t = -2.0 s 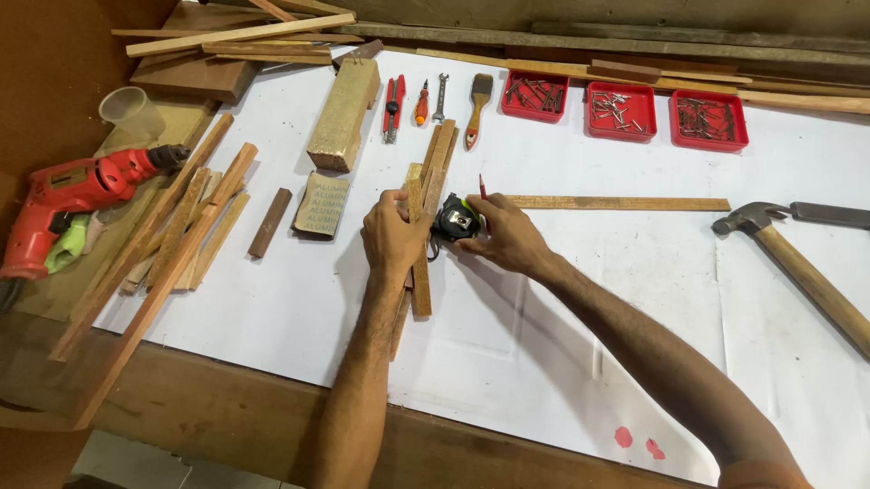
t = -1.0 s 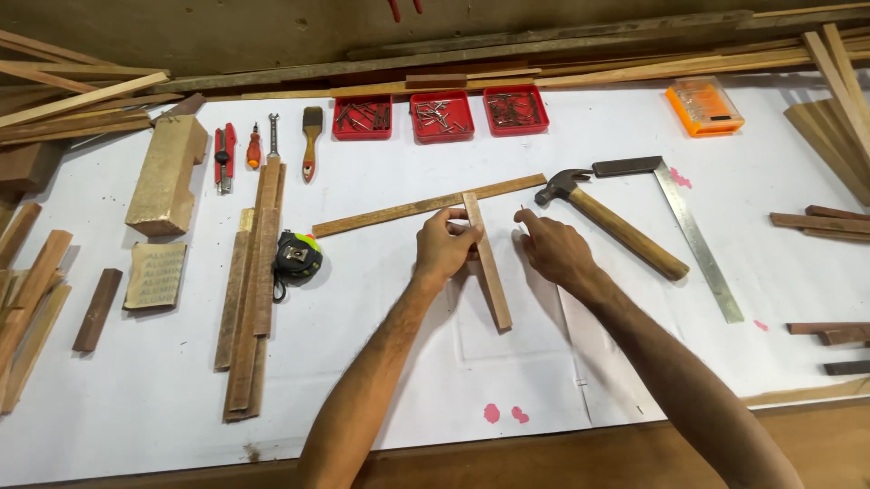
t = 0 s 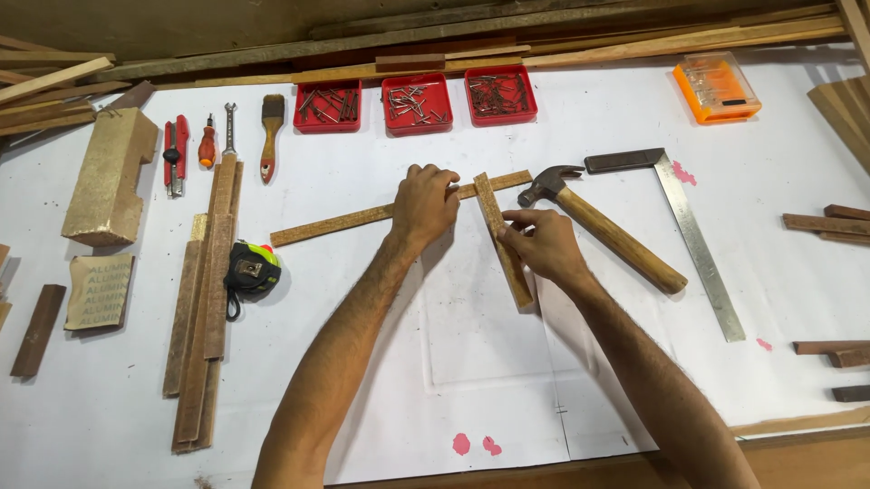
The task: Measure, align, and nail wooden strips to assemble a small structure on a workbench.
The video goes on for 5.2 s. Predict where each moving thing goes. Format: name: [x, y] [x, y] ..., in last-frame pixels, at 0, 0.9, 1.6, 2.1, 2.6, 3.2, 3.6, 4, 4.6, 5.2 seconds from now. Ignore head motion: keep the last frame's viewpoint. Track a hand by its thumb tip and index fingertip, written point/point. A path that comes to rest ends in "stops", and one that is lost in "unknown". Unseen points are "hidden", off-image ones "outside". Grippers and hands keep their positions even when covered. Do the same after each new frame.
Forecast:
short wooden strip: [503, 242] [501, 248] [501, 252] [499, 253] [498, 259] [495, 254] [496, 253] [488, 246] [316, 269] [108, 292]
long wooden strip: [400, 209] [402, 208] [400, 213] [400, 214] [402, 215] [401, 214] [400, 214] [374, 182] [179, 262] outside
red pencil: [541, 215] [539, 214] [541, 218] [541, 220] [537, 227] [532, 236] stops
left hand: [454, 195]/[453, 180] [467, 193]/[465, 185] [476, 189]/[466, 189] [475, 190]/[467, 188] [470, 193]/[472, 190] [467, 191]/[465, 182] [471, 191]/[469, 185] [470, 167]/[471, 167] [252, 203]/[254, 199] outside
right hand: [499, 233]/[504, 218] [497, 237]/[497, 219] [497, 241]/[498, 225] [499, 244]/[498, 224] [497, 232]/[496, 216] [502, 194]/[489, 187] [504, 191]/[491, 184] [497, 177]/[494, 168] [324, 198]/[310, 165] [112, 218]/[142, 202]

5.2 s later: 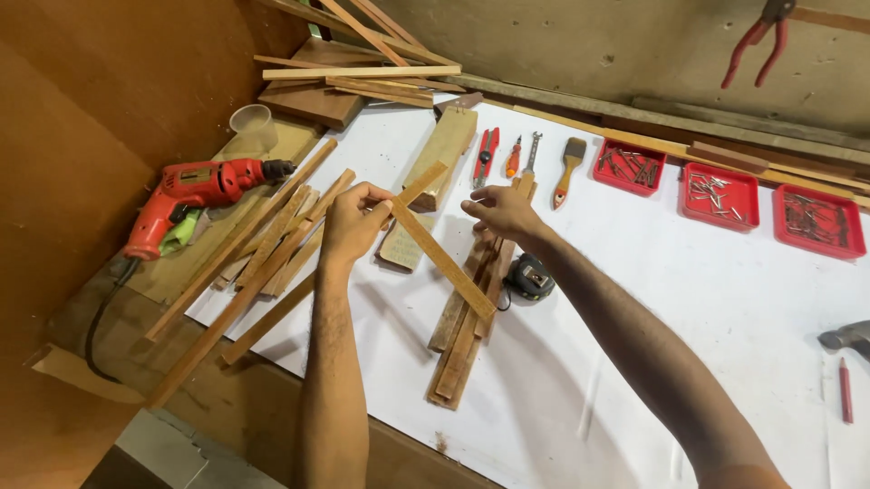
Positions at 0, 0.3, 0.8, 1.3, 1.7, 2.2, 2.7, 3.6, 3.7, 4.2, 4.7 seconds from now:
short wooden strip: [444, 261] [443, 255] [437, 250] [473, 283] [616, 352] [739, 399] [746, 400] [749, 405] stops
long wooden strip: [336, 262] [336, 260] [326, 272] [368, 262] [514, 275] [641, 292] [649, 302] [642, 306] [643, 306] [644, 306] [650, 306]
pale wooden block: [442, 156] [447, 158] [442, 151] [497, 147] [644, 232] [746, 345] [756, 359] stops
left hand: [392, 206]/[393, 203] [388, 198]/[392, 198] [379, 198]/[382, 197] [427, 207]/[432, 206] [606, 258]/[608, 261] [765, 312]/[761, 310] [766, 318]/[765, 314] [760, 322]/[755, 313] [761, 323]/[753, 311] [761, 322]/[755, 311] [769, 332]/[761, 311]
right hand: [464, 203]/[474, 197] [448, 171]/[452, 181] [439, 156]/[439, 170] [511, 157]/[506, 165] [678, 246]/[658, 253] [787, 371]/[764, 370] [804, 385]/[784, 384] [794, 343]/[789, 329] [797, 346]/[792, 331] [781, 335]/[785, 334] [790, 337]/[788, 326]

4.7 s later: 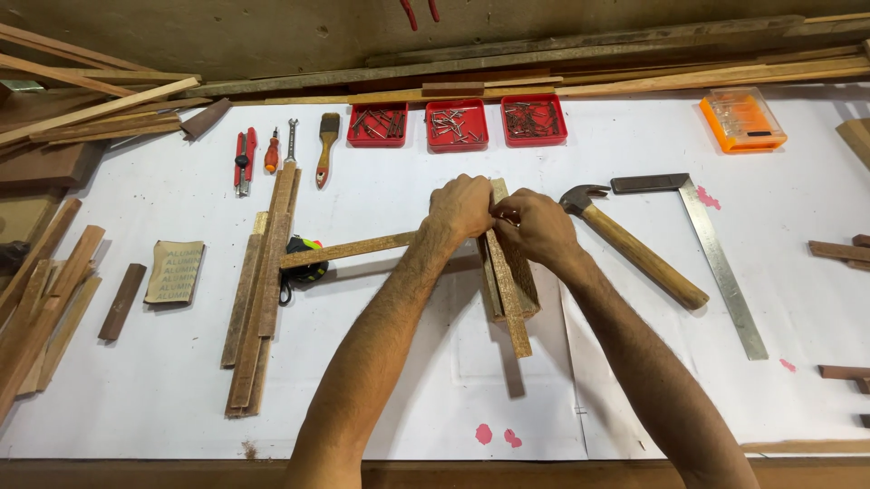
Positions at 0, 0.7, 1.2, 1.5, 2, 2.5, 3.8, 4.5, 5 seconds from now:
short wooden strip: [507, 287] [517, 286] [516, 288] [508, 263] [501, 245] stops
long wooden strip: [408, 239] [417, 241] [412, 245] [411, 221] [406, 203] [405, 205] [418, 192] stops
left hand: [489, 223]/[481, 208] [492, 226]/[491, 220] [496, 226]/[491, 214] [494, 210]/[489, 197] [490, 189]/[476, 158] [485, 188]/[483, 163] [525, 120]/[528, 115] [523, 122]/[526, 121] [522, 129]/[525, 125]
right hand: [496, 221]/[496, 213] [500, 226]/[504, 217] [501, 226]/[503, 217] [498, 207]/[500, 198] [494, 185]/[496, 178] [492, 184]/[495, 175] [556, 122]/[551, 118] [544, 125]/[545, 123] [542, 128]/[549, 130]

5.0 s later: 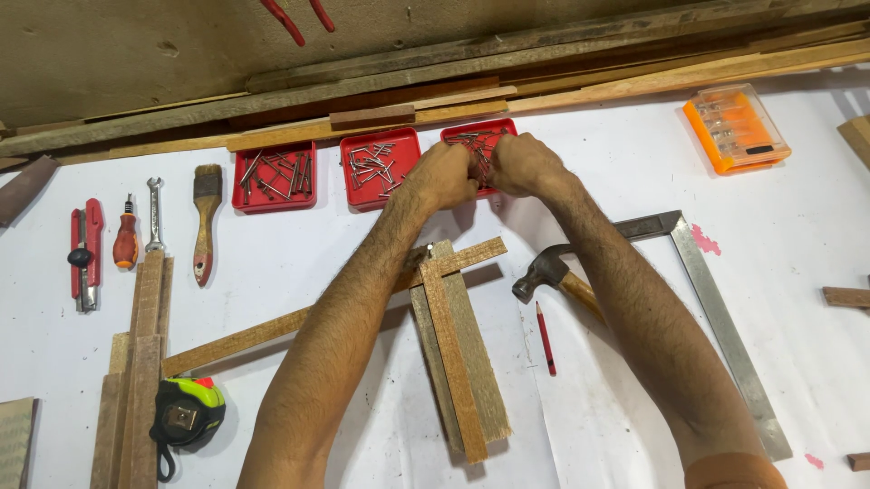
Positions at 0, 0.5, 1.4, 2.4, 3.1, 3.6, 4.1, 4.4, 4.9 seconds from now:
long wooden strip: [337, 308] [337, 308] [330, 317] [333, 320] [335, 319] [334, 317] [331, 320] stops
red tray of dark nails: [481, 155] [479, 162] [481, 176] stops
small metal nail: hidden [497, 158] hidden hidden hidden hidden hidden hidden [437, 282]
left hand: [469, 187]/[473, 180] [473, 188]/[478, 184] [407, 289]/[397, 265] [414, 291]/[412, 271] [418, 294]/[415, 273] [417, 295]/[419, 271] [411, 304]/[416, 278] [426, 293]/[423, 288] [423, 297]/[425, 288]
right hand: [495, 178]/[503, 179] [496, 165]/[494, 163] [415, 330]/[434, 296] [427, 327]/[437, 296] [427, 331]/[431, 302] [427, 332]/[431, 303] [426, 329]/[433, 307] [427, 329]/[430, 306] [445, 283]/[435, 271]

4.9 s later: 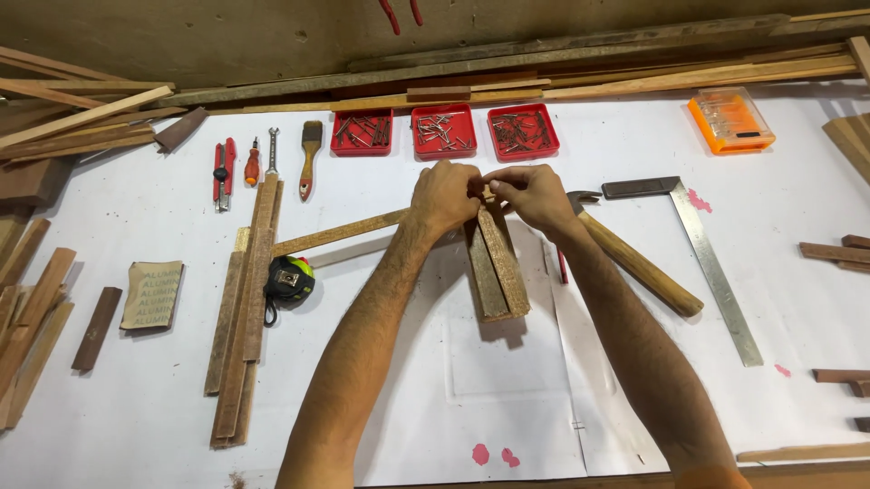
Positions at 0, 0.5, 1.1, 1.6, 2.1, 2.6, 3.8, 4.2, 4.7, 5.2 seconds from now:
claw hammer with wooden handle: [625, 254] [625, 254] [625, 254] [625, 254] [625, 254] [625, 254] [619, 249] [608, 231] [563, 208] [560, 210]
small metal nail: [485, 186] [476, 192] [475, 187] [473, 187] [471, 191] [472, 189] [474, 187] [472, 187] [470, 191] [471, 197]
left hand: [473, 199]/[475, 194] [475, 204]/[468, 170] [474, 201]/[469, 173] [476, 204]/[469, 175] [472, 195]/[469, 180] [475, 192]/[468, 175] [471, 194]/[468, 174] [469, 192]/[465, 172] [460, 189]/[463, 161] [468, 188]/[463, 159]
right hand: [492, 185]/[484, 180] [480, 187]/[478, 181] [480, 184]/[481, 178] [480, 185]/[478, 179] [477, 188]/[475, 185] [486, 183]/[478, 181] [571, 227]/[588, 209] [558, 207]/[576, 193] [494, 182]/[511, 170] [489, 187]/[502, 182]

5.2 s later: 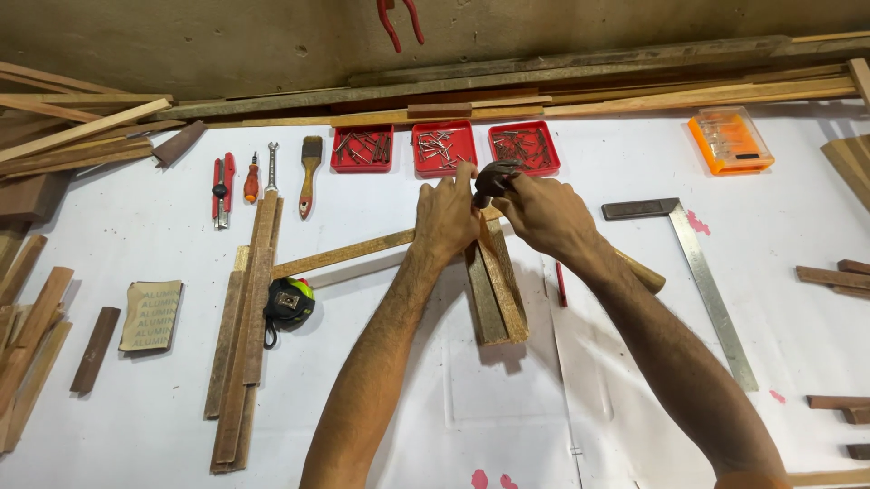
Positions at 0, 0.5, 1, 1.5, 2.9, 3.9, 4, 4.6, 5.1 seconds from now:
claw hammer with wooden handle: [570, 227] [575, 234] [569, 231] [570, 235] [567, 238] [557, 243] [560, 241] stops
left hand: [476, 202]/[472, 173] [477, 207]/[478, 178] [475, 207]/[477, 180] [478, 208]/[478, 185] [476, 212]/[476, 186] [481, 218]/[471, 212] [481, 218]/[471, 213] [482, 220]/[472, 214] [497, 244]/[472, 221]
right hand: [499, 203]/[511, 198] [501, 205]/[514, 206] [504, 199]/[516, 195] [502, 203]/[516, 207] [498, 214]/[507, 204] [530, 199]/[541, 200] [534, 195]/[546, 198] [500, 215]/[510, 210] [502, 210]/[514, 208]

